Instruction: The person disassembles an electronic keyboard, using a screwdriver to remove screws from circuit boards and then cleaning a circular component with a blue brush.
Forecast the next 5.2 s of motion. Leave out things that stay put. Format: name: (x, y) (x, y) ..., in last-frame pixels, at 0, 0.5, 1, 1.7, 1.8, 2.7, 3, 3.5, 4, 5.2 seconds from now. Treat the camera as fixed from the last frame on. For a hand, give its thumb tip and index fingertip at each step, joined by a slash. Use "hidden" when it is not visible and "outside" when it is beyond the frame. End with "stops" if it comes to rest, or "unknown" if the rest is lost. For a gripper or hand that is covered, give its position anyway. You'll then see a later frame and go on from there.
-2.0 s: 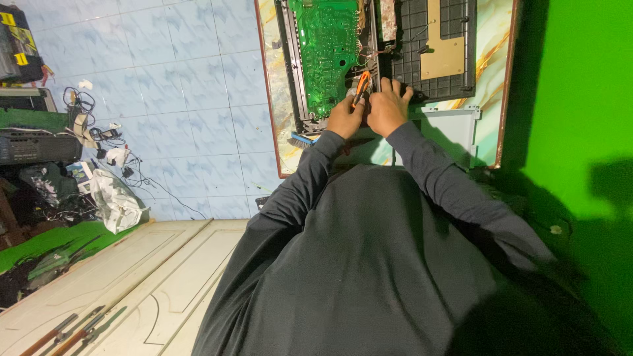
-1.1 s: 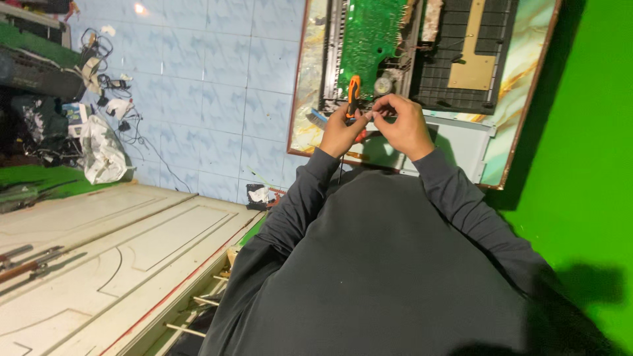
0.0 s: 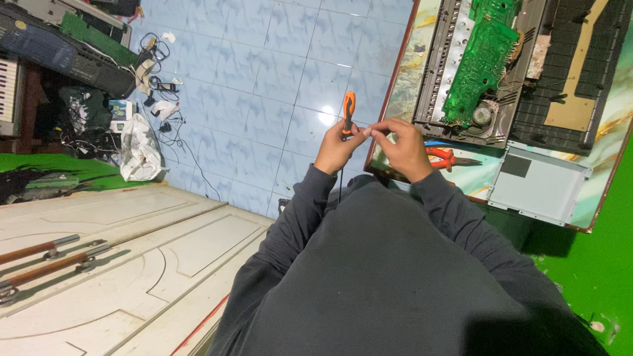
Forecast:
orange and black screwdriver: (348, 115) (317, 82) (273, 41) outside outside outside outside outside outside outside
small metal screw: (365, 131) (326, 96) (275, 49) outside outside outside outside hidden hidden hidden
left hand: (367, 132)/(354, 136) (323, 92)/(327, 101) (272, 51)/(283, 58) outside outside outside outside outside outside outside
right hand: (374, 133)/(373, 128) (330, 95)/(332, 94) (273, 50)/(277, 45) outside outside outside outside outside outside outside

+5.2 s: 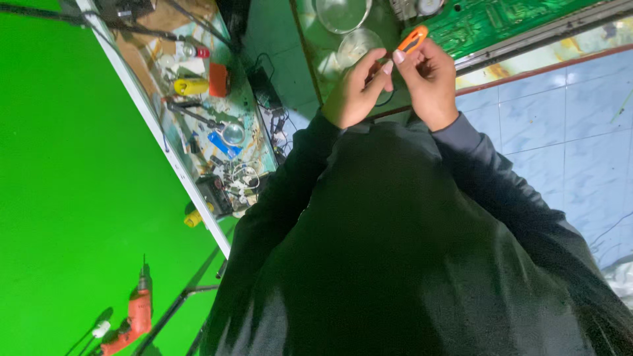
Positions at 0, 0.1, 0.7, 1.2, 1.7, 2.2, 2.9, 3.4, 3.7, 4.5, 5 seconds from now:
orange and black screwdriver: (408, 45) (431, 46) outside outside outside outside outside outside outside outside outside
left hand: (390, 71)/(388, 54) (410, 70)/(408, 62) (611, 97)/(616, 89) outside outside outside outside outside outside outside outside
right hand: (397, 54)/(400, 59) (418, 58)/(422, 60) (626, 97)/outside outside outside outside outside outside outside outside outside

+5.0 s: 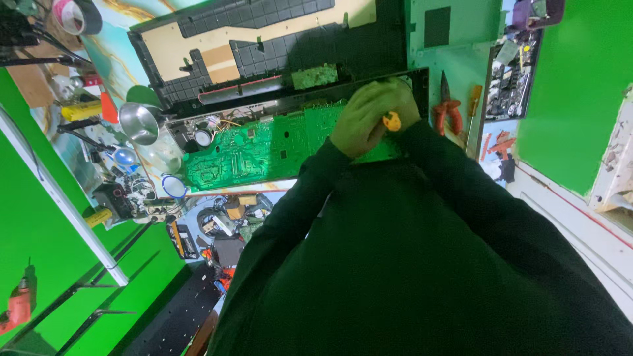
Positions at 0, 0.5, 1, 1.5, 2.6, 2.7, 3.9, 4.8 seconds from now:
orange and black screwdriver: (391, 121) (393, 122) (389, 118) (383, 126) (365, 130) (365, 127) (375, 132) (370, 130)
left hand: (385, 118)/(397, 99) (390, 123)/(400, 108) (383, 124)/(390, 107) (376, 132)/(381, 117) (367, 126)/(368, 121) (366, 126)/(367, 118) (369, 130)/(374, 121) (372, 120)/(374, 109)
right hand: (373, 108)/(373, 99) (366, 107)/(365, 97) (360, 107)/(357, 96) (403, 120)/(404, 105) (362, 143)/(354, 124) (364, 145)/(355, 123) (365, 144)/(369, 119) (372, 139)/(367, 129)

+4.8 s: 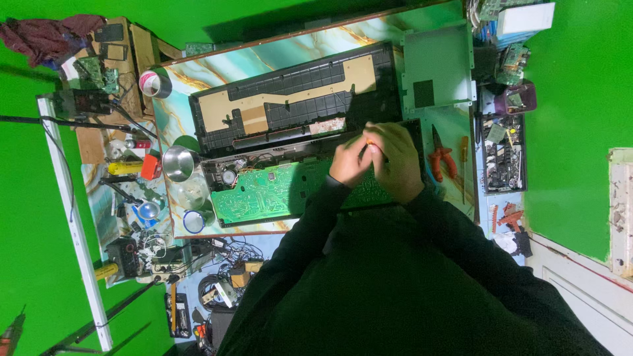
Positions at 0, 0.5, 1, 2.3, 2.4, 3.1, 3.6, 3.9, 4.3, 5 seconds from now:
orange and black screwdriver: (372, 144) (377, 133) (374, 132) (376, 133) (377, 130) (378, 125) (380, 131) (374, 136) (366, 133) (355, 140)
left hand: (374, 144)/(376, 135) (375, 140)/(372, 130) (377, 140)/(376, 127) (377, 137)/(376, 128) (379, 141)/(380, 126) (379, 136)/(378, 123) (380, 138)/(377, 127) (376, 138)/(378, 130) (376, 136)/(375, 126) (369, 137)/(369, 134)
right hand: (372, 144)/(368, 132) (375, 138)/(377, 122) (378, 135)/(376, 124) (375, 137)/(376, 122) (377, 132)/(376, 122) (384, 127)/(377, 116) (380, 135)/(376, 120) (375, 133)/(374, 125) (404, 128)/(399, 119) (371, 141)/(370, 137)

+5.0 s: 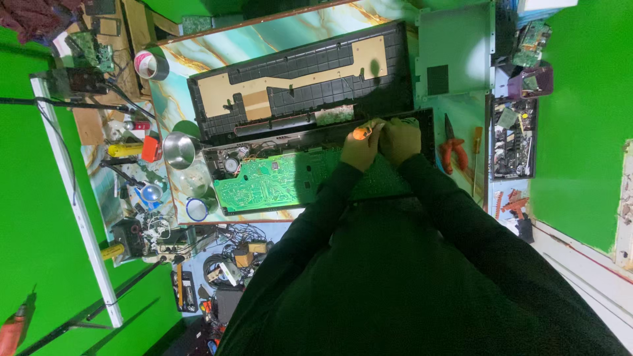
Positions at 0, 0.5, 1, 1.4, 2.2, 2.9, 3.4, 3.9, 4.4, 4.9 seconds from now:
orange and black screwdriver: (363, 132) (357, 129) (350, 108) (359, 110) (328, 208) (229, 326) (181, 318) (140, 278) (122, 226) (146, 184)
small metal screw: hidden hidden hidden hidden (355, 226) (250, 330) (202, 324) (156, 283) hidden hidden
left hand: (379, 129)/(379, 125) (377, 127)/(378, 122) (364, 117)/(369, 117) (362, 138)/(368, 146) (352, 231)/(351, 222) (246, 342)/(252, 327) (198, 332)/(207, 318) (152, 292)/(163, 278) (127, 250)/(139, 242) (144, 211)/(158, 207)
right hand: (380, 132)/(379, 127) (381, 136)/(384, 128) (381, 133)/(388, 129) (385, 146)/(389, 142) (361, 231)/(357, 224) (256, 326)/(252, 322) (206, 321)/(203, 317) (159, 281)/(160, 276) (134, 250)/(135, 244) (144, 217)/(144, 212)

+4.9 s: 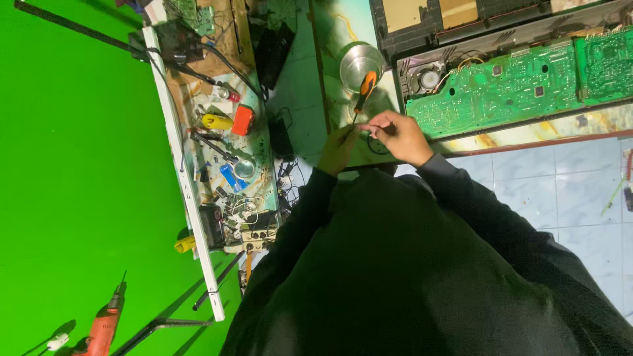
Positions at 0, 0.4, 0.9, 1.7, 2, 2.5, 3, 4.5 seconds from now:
orange and black screwdriver: (364, 95) (369, 85) (372, 85) (369, 83) (379, 98) (423, 143) (513, 199) outside
left hand: (358, 130)/(366, 128) (356, 114)/(362, 122) (355, 111)/(361, 118) (352, 106)/(357, 111) (352, 110)/(358, 114) (385, 148)/(384, 148) (468, 201)/(464, 200) (583, 77)/(571, 90)
right hand: (374, 129)/(373, 124) (371, 115)/(370, 109) (364, 111)/(362, 105) (367, 102)/(366, 99) (357, 113)/(358, 109) (393, 150)/(395, 151) (477, 200)/(480, 201) (607, 85)/(613, 77)

